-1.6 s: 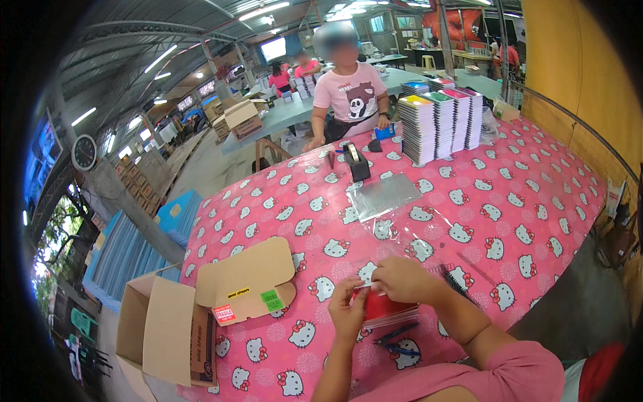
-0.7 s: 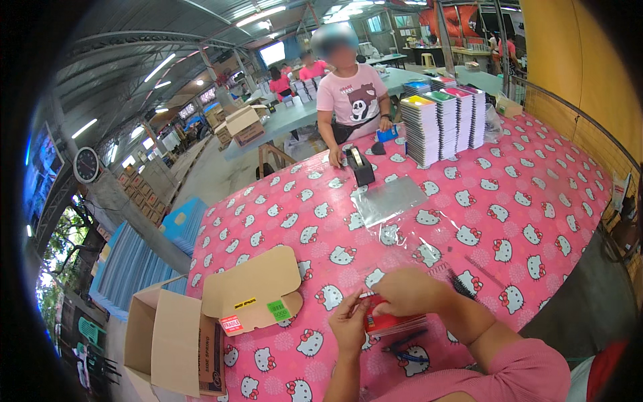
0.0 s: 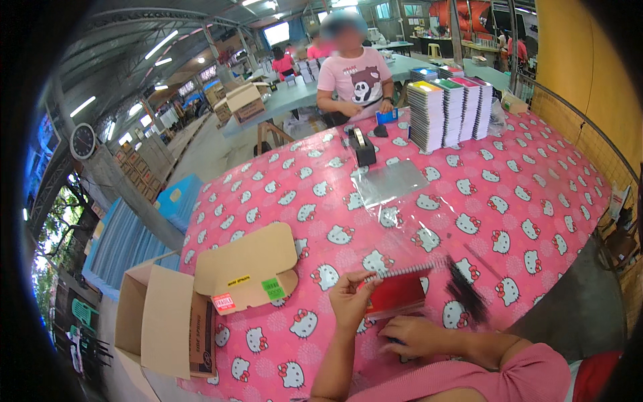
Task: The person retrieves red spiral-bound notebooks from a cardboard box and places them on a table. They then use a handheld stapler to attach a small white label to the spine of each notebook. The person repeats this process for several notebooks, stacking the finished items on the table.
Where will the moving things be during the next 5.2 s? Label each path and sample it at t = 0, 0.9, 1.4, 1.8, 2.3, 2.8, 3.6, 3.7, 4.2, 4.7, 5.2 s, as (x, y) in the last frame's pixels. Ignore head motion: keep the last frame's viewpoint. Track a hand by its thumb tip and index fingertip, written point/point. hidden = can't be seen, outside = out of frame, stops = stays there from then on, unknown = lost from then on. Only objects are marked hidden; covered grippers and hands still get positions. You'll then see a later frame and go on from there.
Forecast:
blue-handled cutting pliers: (397, 343) (420, 308) (419, 327) (427, 255) (426, 258) (429, 256) (426, 339) (415, 346) stops
red pocket notebook: (398, 288) (391, 281) (395, 280) (397, 290) (394, 289) (394, 290) (376, 291) (360, 298) (340, 335) stops
left hand: (372, 283)/(366, 276) (394, 302)/(389, 295) (393, 309)/(391, 302) (416, 274)/(412, 244) (413, 276)/(411, 250) (415, 278)/(405, 246) (339, 262)/(330, 237) (315, 279)/(308, 258) (339, 275)/(334, 269) (390, 269)/(385, 255) (399, 285)/(397, 271)
right hand: (387, 350)/(381, 331) (418, 322)/(418, 298) (420, 320)/(411, 329) (429, 266)/(428, 248) (426, 268)/(428, 250) (429, 266)/(434, 247) (424, 346)/(420, 327) (411, 356)/(408, 336) (464, 256)/(470, 248) (449, 255)/(451, 247) (426, 272)/(427, 265)

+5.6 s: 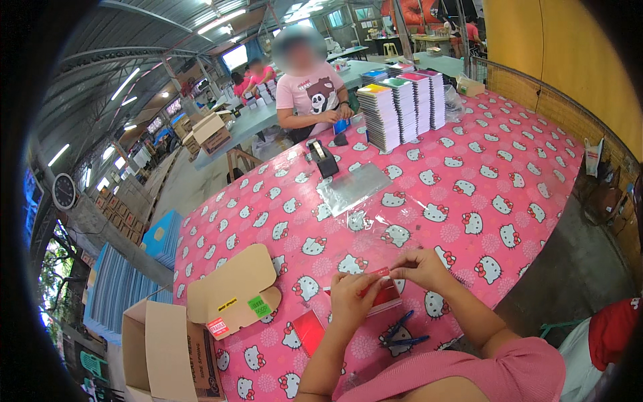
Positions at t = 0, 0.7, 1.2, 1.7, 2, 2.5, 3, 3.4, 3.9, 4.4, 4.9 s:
red pocket notebook: (376, 283) (374, 287) (374, 290) (373, 290) (372, 289) (371, 290) (371, 291) (363, 291) (357, 291) stops
black spiral coil: (400, 268) (395, 272) (388, 275) (381, 278) (380, 276) (374, 279) (372, 278) (363, 281) (349, 279) (349, 281) (344, 279)
left hand: (383, 285)/(378, 279) (379, 285)/(375, 276) (375, 286)/(377, 277) (376, 285)/(371, 274) (374, 285)/(369, 274) (376, 285)/(367, 275) (372, 285)/(362, 267) (371, 284)/(356, 260) (353, 285)/(340, 274) (352, 284)/(336, 275) (345, 284)/(336, 273)
right hand: (392, 275)/(392, 269) (391, 282)/(388, 270) (386, 278)/(390, 270) (382, 277)/(387, 273) (385, 278)/(388, 271) (382, 279)/(385, 274) (384, 296)/(384, 280) (379, 295)/(375, 278) (369, 294)/(368, 276) (368, 295)/(367, 278) (361, 295)/(361, 279)

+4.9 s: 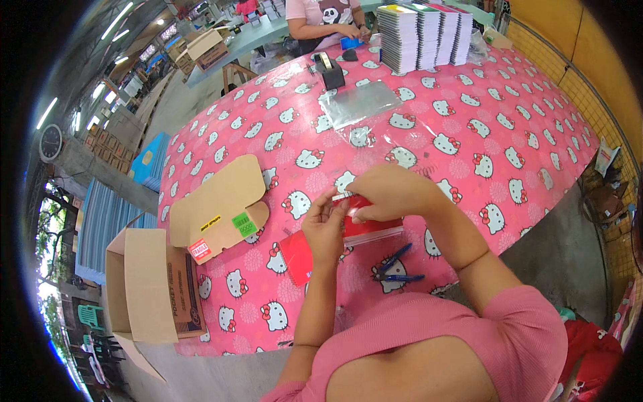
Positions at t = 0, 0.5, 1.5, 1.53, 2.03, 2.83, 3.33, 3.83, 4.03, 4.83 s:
blue-handled cutting pliers: (394, 270) (394, 270) (393, 260) (395, 262) (402, 188) (404, 186) (404, 185) (410, 189) (413, 262) (395, 272)
red pocket notebook: (358, 209) (370, 190) (361, 209) (361, 208) (359, 230) (361, 227) (361, 227) (350, 228) (317, 227) (306, 259)
red pocket notebook: hidden hidden (394, 217) (394, 217) (394, 217) (394, 217) (394, 217) (394, 217) (394, 217) (355, 205)
black spiral coil: (344, 196) (375, 180) (379, 206) (379, 205) (376, 228) (376, 223) (376, 223) (367, 219) hidden hidden
left hand: (344, 202)/(335, 188) (347, 206)/(337, 195) (365, 238)/(364, 233) (365, 239)/(364, 234) (396, 200)/(390, 165) (376, 193)/(383, 175) (374, 189)/(380, 173) (358, 189)/(360, 167) (299, 212)/(291, 191) (284, 220)/(273, 214)
right hand: (362, 217)/(363, 198) (357, 251)/(354, 225) (392, 249)/(387, 254) (394, 247)/(387, 259) (408, 199)/(407, 179) (404, 197)/(416, 181) (405, 195)/(410, 175) (409, 200)/(420, 183) (412, 275)/(410, 253) (385, 196)/(395, 182)

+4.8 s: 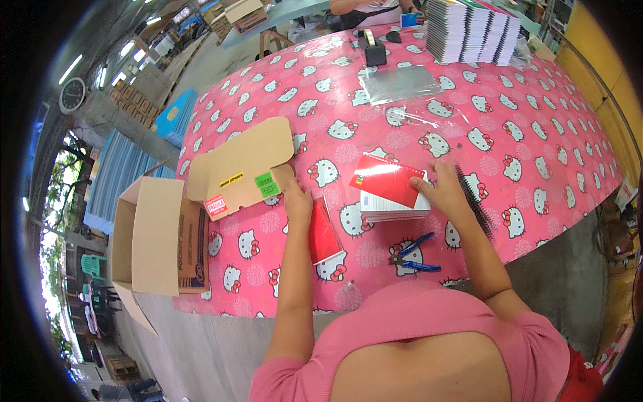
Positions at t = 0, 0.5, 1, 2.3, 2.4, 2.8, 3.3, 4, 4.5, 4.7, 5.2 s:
red pocket notebook: (388, 180) (404, 187) (400, 182) (420, 183) (420, 183) (419, 184) (422, 182) (418, 187) (414, 183) (417, 187) (402, 182)
black spiral coil: hidden hidden hidden (458, 176) (452, 179) (436, 179) (432, 180) (415, 178) (417, 178) (411, 179) (396, 179)
left hand: (308, 187)/(297, 180) (325, 184)/(325, 178) (381, 190)/(351, 154) (406, 182)/(400, 171) (408, 185)/(400, 173) (409, 186)/(399, 176) (409, 185)/(400, 174) (407, 187)/(401, 174) (405, 186)/(400, 174) (407, 188)/(403, 173) (407, 189)/(399, 165)
right hand: (415, 177)/(427, 166) (425, 176)/(433, 167) (414, 184)/(423, 173) (452, 177)/(450, 167) (444, 181)/(442, 169) (436, 178)/(429, 171) (424, 189)/(423, 173) (418, 184)/(425, 173) (431, 172)/(435, 167) (424, 194)/(429, 185) (408, 204)/(413, 188)

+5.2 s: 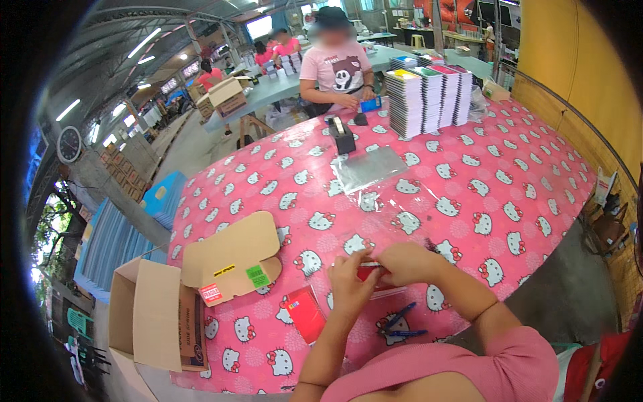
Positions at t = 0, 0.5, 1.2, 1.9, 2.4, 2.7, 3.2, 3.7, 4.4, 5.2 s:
blue-handled cutting pliers: (399, 326) (399, 326) (399, 326) (399, 326) (398, 327) (401, 296) (402, 312) (415, 254) (416, 252) (420, 251)
red pocket notebook: (370, 272) (364, 275) (367, 279) (376, 266) (380, 267) (378, 267) (376, 271) (379, 288) stops
black spiral coil: (370, 264) (367, 259) (354, 265) (375, 252) (387, 265) (387, 266) (392, 272) (391, 279) stops
left hand: (381, 271)/(370, 253) (371, 265)/(360, 250) (351, 271)/(344, 260) (348, 271)/(341, 262) (374, 287)/(372, 284) (375, 292)/(373, 288) (378, 302)/(378, 300) (404, 265)/(398, 240) (402, 267)/(402, 245) (401, 266)/(396, 242)
right hand: (383, 284)/(386, 269) (380, 281)/(384, 262) (363, 285)/(374, 265) (360, 315)/(356, 293) (400, 340)/(391, 320) (401, 309)/(403, 287) (408, 317)/(400, 312) (417, 263)/(414, 246) (416, 262)/(418, 243) (419, 260)/(426, 243)

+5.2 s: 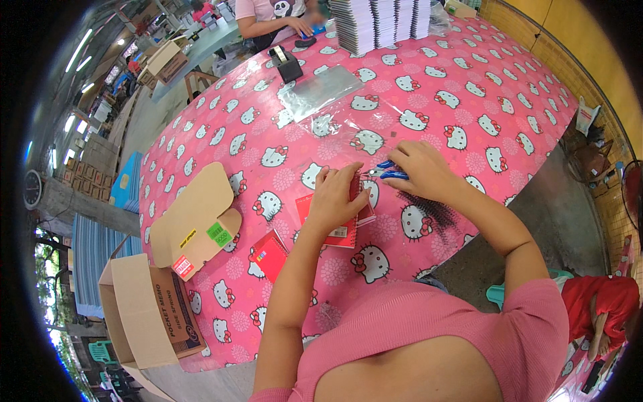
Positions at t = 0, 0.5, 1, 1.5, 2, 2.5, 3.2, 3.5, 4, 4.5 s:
blue-handled cutting pliers: (387, 171) (390, 192) (380, 266) (373, 267) (371, 263) stops
red pocket notebook: (342, 225) (341, 226) (279, 240) (283, 254) (286, 256) (273, 258) stops
red pocket notebook: hidden hidden (338, 206) (338, 206) (338, 206) (341, 204) (343, 222) (340, 226) (356, 208) (342, 221)
stack of red unbound notebooks: (362, 213) (362, 213) (362, 213) (362, 213) (362, 213) (336, 215) (338, 233) (334, 236) (332, 257) (332, 257)
left hand: (368, 191)/(358, 163) (365, 192)/(358, 164) (248, 228)/(230, 211) (258, 225)/(256, 220) (265, 215)/(265, 208) (298, 205)/(315, 204) (302, 223)/(321, 216) (292, 230)/(308, 224) (310, 229)/(279, 216) (328, 239)/(309, 210)
right hand: (387, 182)/(393, 161) (382, 184)/(392, 193) (384, 277)/(377, 255) (376, 279)/(368, 259) (372, 277)/(367, 251) (395, 182)/(380, 197) (375, 195)/(360, 211) (377, 186)/(372, 192) (376, 206)/(379, 190) (355, 221)/(358, 204)

